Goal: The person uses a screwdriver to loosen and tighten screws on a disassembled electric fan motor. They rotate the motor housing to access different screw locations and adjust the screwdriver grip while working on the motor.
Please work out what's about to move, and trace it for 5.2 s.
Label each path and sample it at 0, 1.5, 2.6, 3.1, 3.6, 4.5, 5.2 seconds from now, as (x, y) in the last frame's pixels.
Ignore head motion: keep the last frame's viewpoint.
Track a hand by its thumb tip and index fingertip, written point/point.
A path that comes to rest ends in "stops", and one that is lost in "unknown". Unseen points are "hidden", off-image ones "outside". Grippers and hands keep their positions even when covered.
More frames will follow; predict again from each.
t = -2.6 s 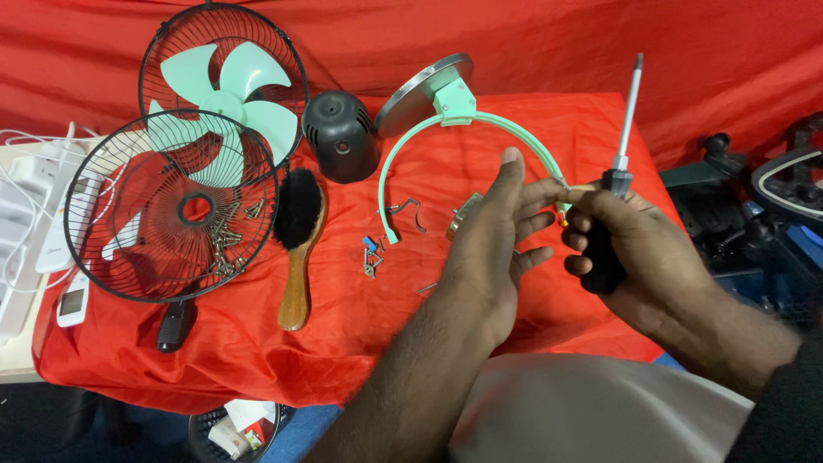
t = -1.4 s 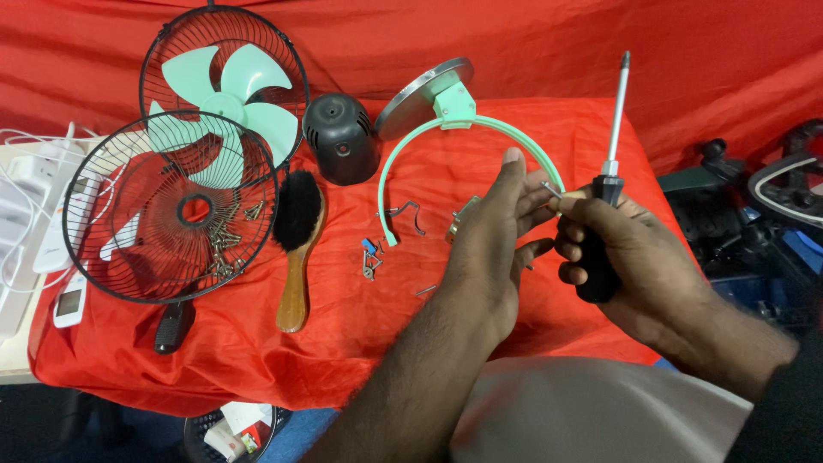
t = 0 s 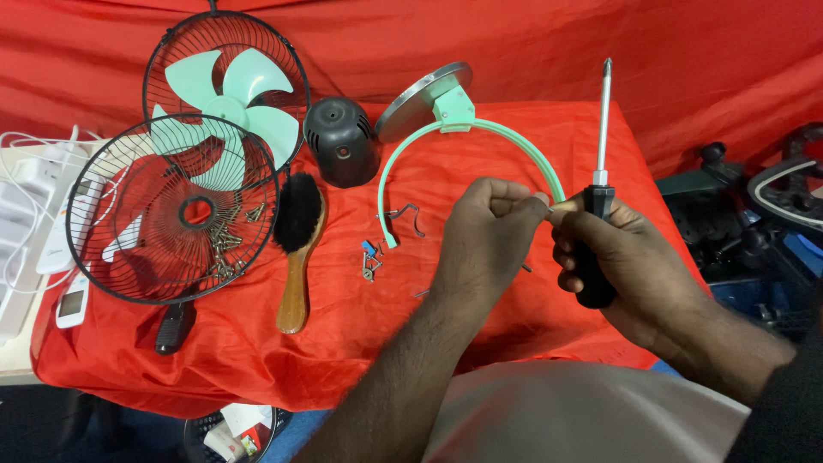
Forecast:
black-handled screwdriver: (599, 193) (570, 213) (546, 230) (551, 246) (520, 236) (499, 239) (507, 232)
small metal screw: (550, 208) hidden hidden (506, 265) hidden hidden hidden
left hand: (540, 201)/(528, 200) (513, 210)/(506, 235) (508, 239)/(514, 252) (498, 258)/(502, 268) (489, 250)/(492, 256) (458, 235)/(460, 233) (466, 237)/(468, 238)
right hand: (564, 213)/(554, 222) (550, 219)/(531, 240) (518, 246)/(535, 276) (525, 265)/(535, 280) (509, 263)/(536, 265) (498, 264)/(515, 251) (492, 256)/(518, 248)

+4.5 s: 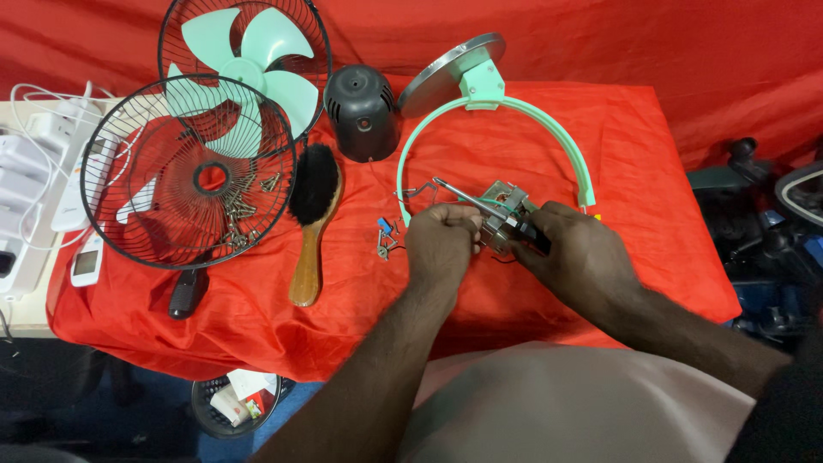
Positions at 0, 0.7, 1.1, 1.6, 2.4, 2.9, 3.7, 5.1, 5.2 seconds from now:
black-handled screwdriver: (519, 225) (528, 218) (532, 218) (532, 218) (594, 277) (594, 279) (590, 280) stops
left hand: (476, 219)/(478, 217) (484, 221)/(485, 223) (483, 225)/(482, 221) (487, 229)/(485, 226) (488, 230)/(483, 223) (492, 230)/(483, 225) (503, 233)/(486, 230) (496, 229)/(482, 226) (496, 229)/(482, 224)
right hand: (517, 250)/(535, 238) (511, 242)/(538, 235) (507, 238)/(539, 241) (503, 241)/(539, 244) (605, 306)/(612, 283) (605, 308)/(614, 282) (606, 306)/(617, 295) (602, 318)/(617, 295) (611, 311)/(620, 299)

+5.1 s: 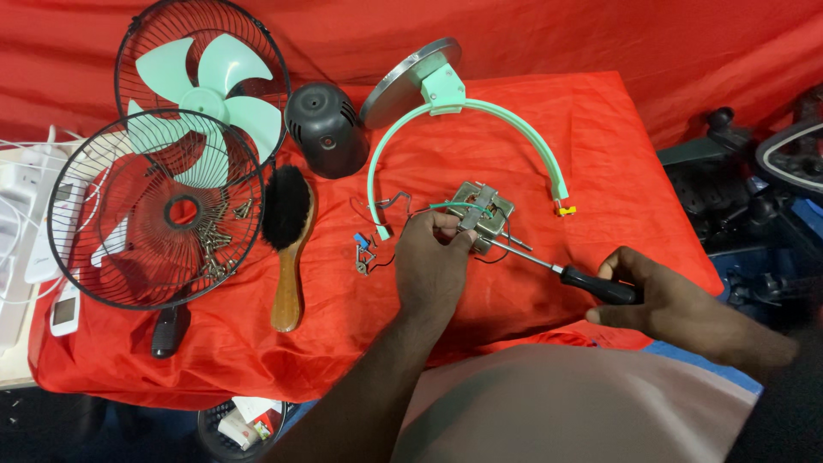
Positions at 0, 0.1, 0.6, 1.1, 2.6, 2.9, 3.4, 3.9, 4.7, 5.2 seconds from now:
black-handled screwdriver: (566, 273) (566, 271) (566, 269) (625, 264) (533, 162) (542, 178) (600, 230) (612, 234) (602, 226) (588, 219)
metal fan motor with wires: (480, 216) (479, 216) (476, 217) (478, 215) (486, 209) (474, 225) (478, 227) (478, 226) (464, 230) (455, 233)
left hand: (470, 233)/(456, 231) (470, 233)/(456, 229) (470, 234)/(455, 230) (475, 233)/(460, 226) (455, 156)/(489, 185) (444, 170)/(486, 197) (454, 174)/(495, 198) (453, 176)/(481, 198) (445, 184)/(466, 199) (433, 186)/(455, 202)
right hand: (585, 312)/(598, 287) (593, 303)/(602, 291) (593, 290)/(605, 294) (621, 310)/(640, 313) (490, 210)/(531, 225) (541, 211)/(548, 204) (633, 261)/(613, 221) (643, 261)/(626, 226) (665, 253)/(661, 236) (676, 230)/(669, 228)

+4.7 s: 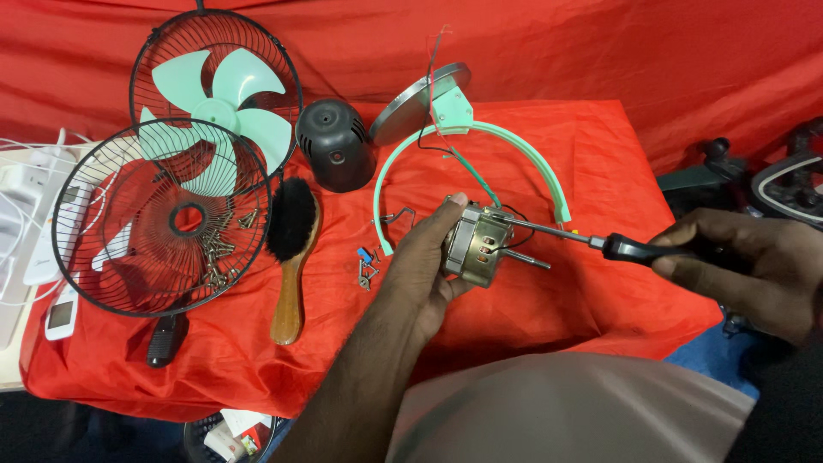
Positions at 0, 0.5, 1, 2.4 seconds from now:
black-handled screwdriver: (607, 244) (593, 237) (572, 231) (575, 233)
metal fan motor with wires: (475, 243) (466, 246) (453, 243) (453, 245)
left hand: (459, 198)/(477, 213) (447, 199)/(467, 216) (430, 198)/(447, 210) (429, 197)/(449, 217)
right hand: (668, 273)/(664, 257) (679, 251)/(672, 249) (650, 248)/(633, 223) (639, 271)/(647, 228)

